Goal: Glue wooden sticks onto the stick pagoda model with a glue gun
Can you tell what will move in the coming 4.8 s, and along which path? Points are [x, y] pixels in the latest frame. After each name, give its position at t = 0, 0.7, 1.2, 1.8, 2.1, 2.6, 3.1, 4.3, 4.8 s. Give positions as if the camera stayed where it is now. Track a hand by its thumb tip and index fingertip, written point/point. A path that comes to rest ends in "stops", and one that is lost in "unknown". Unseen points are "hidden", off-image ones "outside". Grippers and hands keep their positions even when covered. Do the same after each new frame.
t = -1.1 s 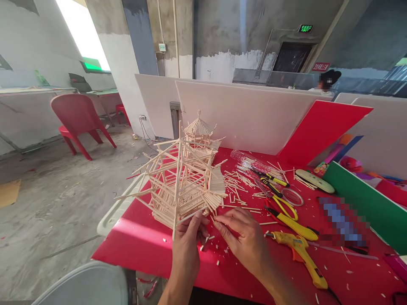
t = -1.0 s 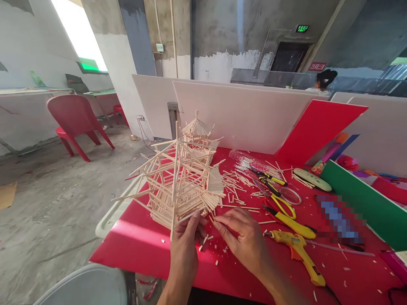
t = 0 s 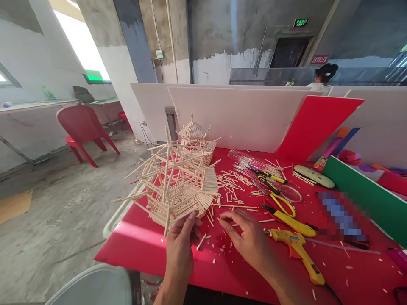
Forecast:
short wooden stick: [220, 220] [212, 227] hidden hidden hidden hidden hidden hidden [208, 212]
left hand: [196, 214]/[198, 219] [212, 228]/[219, 232] [220, 229]/[227, 236] [221, 220]/[223, 216] [222, 214]/[224, 223] [222, 211]/[218, 210] [226, 213]/[214, 207] [212, 229]/[212, 230] unknown
right hand: [223, 221]/[220, 219] [220, 231]/[215, 232] [224, 215]/[219, 215] [225, 210]/[221, 209] [223, 212]/[227, 223] [223, 214]/[217, 207] [223, 221]/[220, 205] [215, 235]/[207, 229] [212, 219]/[208, 209]

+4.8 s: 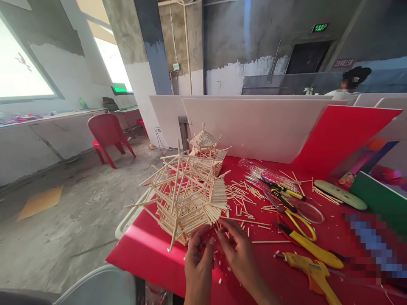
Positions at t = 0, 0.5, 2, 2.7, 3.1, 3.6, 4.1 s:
short wooden stick: [216, 225] [211, 217] stops
right hand: [221, 232]/[216, 221] [215, 226]/[209, 222] [213, 233]/[205, 223] [215, 236]/[206, 223] [215, 236]/[205, 225] [216, 238]/[206, 224] [216, 239]/[206, 230]

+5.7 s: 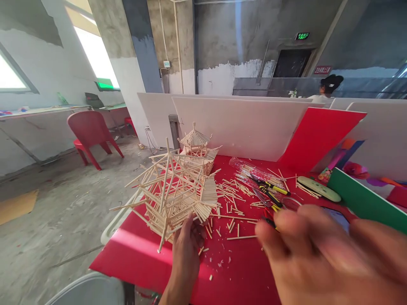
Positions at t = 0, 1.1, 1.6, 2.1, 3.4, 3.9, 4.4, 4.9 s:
short wooden stick: hidden hidden hidden hidden hidden hidden [225, 214] [200, 220]
right hand: [320, 265]/[299, 254] [226, 225]/[220, 219] [215, 234]/[210, 228] [239, 210]/[240, 204] [224, 208]/[222, 208] [214, 206]/[218, 200] [231, 221]/[229, 220] [208, 224]/[203, 223]

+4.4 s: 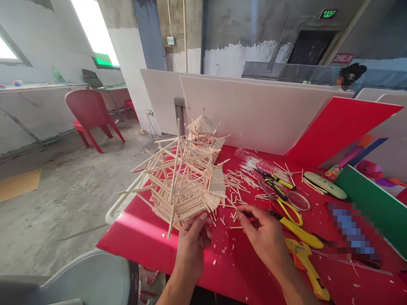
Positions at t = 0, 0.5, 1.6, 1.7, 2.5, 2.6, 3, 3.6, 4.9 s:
short wooden stick: [232, 204] [208, 209] [209, 207] [209, 207] [208, 208] [208, 208] [209, 209] [207, 209] [208, 213]
left hand: [206, 215]/[206, 215] [205, 206]/[206, 217] [206, 203]/[206, 214] [206, 203]/[206, 214] [206, 203]/[206, 213] [206, 203]/[206, 211] [206, 203]/[208, 209] [207, 203]/[204, 211] [202, 212]/[207, 218]
right hand: [238, 212]/[236, 211] [217, 215]/[211, 213] [217, 214]/[212, 213] [218, 215]/[211, 212] [217, 215]/[212, 212] [218, 216]/[212, 213] [219, 217]/[214, 216] [216, 215]/[211, 210] [218, 227]/[214, 221]

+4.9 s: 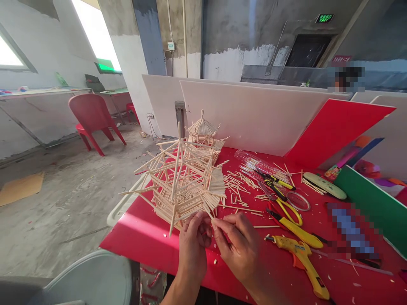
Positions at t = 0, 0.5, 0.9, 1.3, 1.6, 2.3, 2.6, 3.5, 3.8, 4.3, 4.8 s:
yellow utility knife: [297, 230] [297, 230] [297, 230] [297, 230] [297, 230] [297, 230] [297, 230] [297, 230] [297, 230] [289, 223] [290, 224]
short wooden stick: [209, 213] [208, 219] [210, 217] [209, 210] [208, 208] [208, 207] [208, 207] [213, 227] [212, 227] [212, 224] [216, 227]
left hand: [203, 212]/[207, 217] [206, 213]/[204, 225] [208, 210]/[207, 220] [205, 208]/[204, 219] [207, 204]/[203, 218] [206, 201]/[204, 215] [204, 202]/[204, 215] [222, 232]/[219, 233] [220, 233]/[219, 237] [217, 231]/[215, 233] [222, 234]/[220, 232]
right hand: [218, 226]/[214, 219] [216, 230]/[212, 226] [217, 225]/[214, 220] [216, 219]/[214, 215] [215, 216]/[212, 213] [215, 214]/[213, 212] [217, 215]/[213, 212] [234, 239]/[229, 234] [242, 221]/[239, 219] [295, 226]/[288, 216] [295, 229]/[291, 219]

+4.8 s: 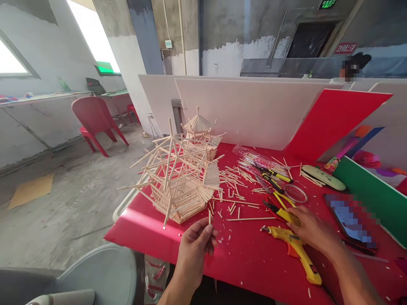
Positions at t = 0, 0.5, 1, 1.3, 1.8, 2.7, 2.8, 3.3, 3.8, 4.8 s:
yellow utility knife: [286, 216] [248, 233] [239, 235] [238, 232] [249, 231] [248, 230] [251, 228] [263, 230] [249, 239] [246, 236]
short wooden stick: [210, 219] [217, 222] [214, 223] [214, 222] [224, 223] [224, 223] [227, 222] [228, 223] [225, 227] [222, 227]
left hand: [214, 225]/[214, 224] [221, 227]/[221, 231] [217, 229]/[218, 235] [218, 229]/[217, 235] [228, 231]/[228, 237] [229, 231]/[226, 241] [231, 230]/[228, 240] [232, 229]/[232, 233] [229, 232]/[226, 244] [225, 234]/[223, 251]
right hand: [291, 221]/[287, 211] [243, 238]/[237, 223] [233, 237]/[233, 228] [232, 235]/[233, 232] [244, 235]/[244, 229] [241, 236]/[247, 232] [244, 232]/[250, 229] [264, 228]/[269, 230] [242, 244]/[246, 243] [241, 239]/[247, 237]

